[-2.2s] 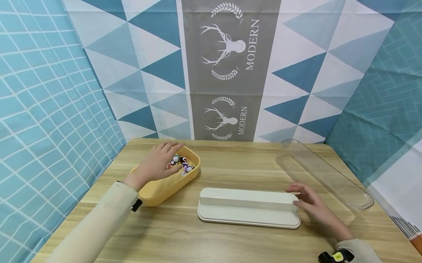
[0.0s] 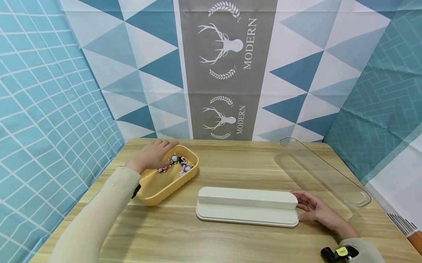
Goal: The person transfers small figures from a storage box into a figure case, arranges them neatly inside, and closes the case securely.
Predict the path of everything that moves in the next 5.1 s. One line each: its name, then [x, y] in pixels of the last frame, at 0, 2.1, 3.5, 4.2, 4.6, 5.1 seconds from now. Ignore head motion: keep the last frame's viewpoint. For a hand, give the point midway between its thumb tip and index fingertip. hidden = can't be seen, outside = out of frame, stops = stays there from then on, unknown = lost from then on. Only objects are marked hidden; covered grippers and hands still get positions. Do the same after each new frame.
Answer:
small figure with pink hat: [164, 167] hidden [175, 151] [190, 152] [196, 156] [209, 164]
left hand: [169, 152] [165, 164] [175, 152] [189, 153] [196, 157] [209, 166]

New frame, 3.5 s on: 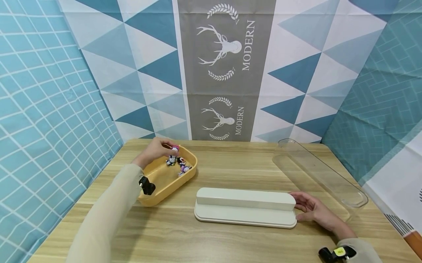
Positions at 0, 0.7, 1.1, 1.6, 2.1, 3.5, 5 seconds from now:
small figure with pink hat: [174, 152] [189, 152] [195, 157] [207, 165] [225, 178] [268, 205] [274, 209]
left hand: [173, 152] [188, 154] [195, 158] [208, 166] [225, 180] [269, 210] [277, 216]

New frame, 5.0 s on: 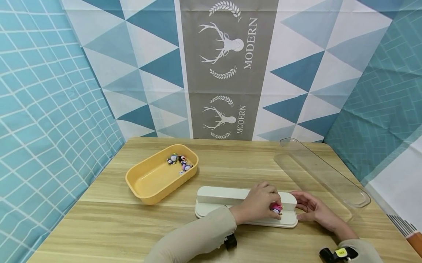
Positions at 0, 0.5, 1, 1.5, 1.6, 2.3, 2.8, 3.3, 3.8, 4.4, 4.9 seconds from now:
left hand: [278, 215] [277, 213] [278, 213] [279, 210] [279, 210] [268, 208] [257, 206] [241, 207] [222, 198] [209, 185] [197, 171]

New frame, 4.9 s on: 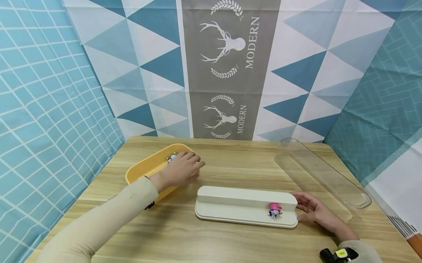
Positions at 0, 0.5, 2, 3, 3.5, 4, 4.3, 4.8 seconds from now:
left hand: [197, 170] [186, 157] [172, 154] [168, 158] [167, 159] [167, 159] [168, 162] [170, 162]

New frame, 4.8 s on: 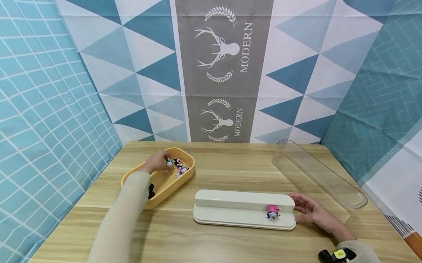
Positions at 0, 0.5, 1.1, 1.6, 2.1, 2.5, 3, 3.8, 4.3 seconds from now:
small figure with teal hat: [169, 163] [172, 157] [178, 153] [187, 155] [196, 157] [205, 163] [213, 171] [224, 183] [233, 191]
left hand: [167, 166] [169, 160] [176, 154] [185, 156] [194, 159] [203, 165] [212, 174] [223, 187] [232, 195]

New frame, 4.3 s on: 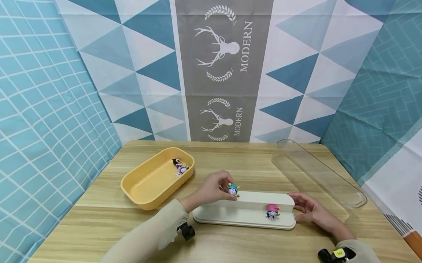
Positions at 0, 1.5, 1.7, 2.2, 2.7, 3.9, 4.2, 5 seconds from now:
small figure with teal hat: [233, 191] [253, 208] stops
left hand: [232, 195] [252, 214] [252, 217] [252, 219] [252, 214] [253, 214] [251, 214] [232, 204]

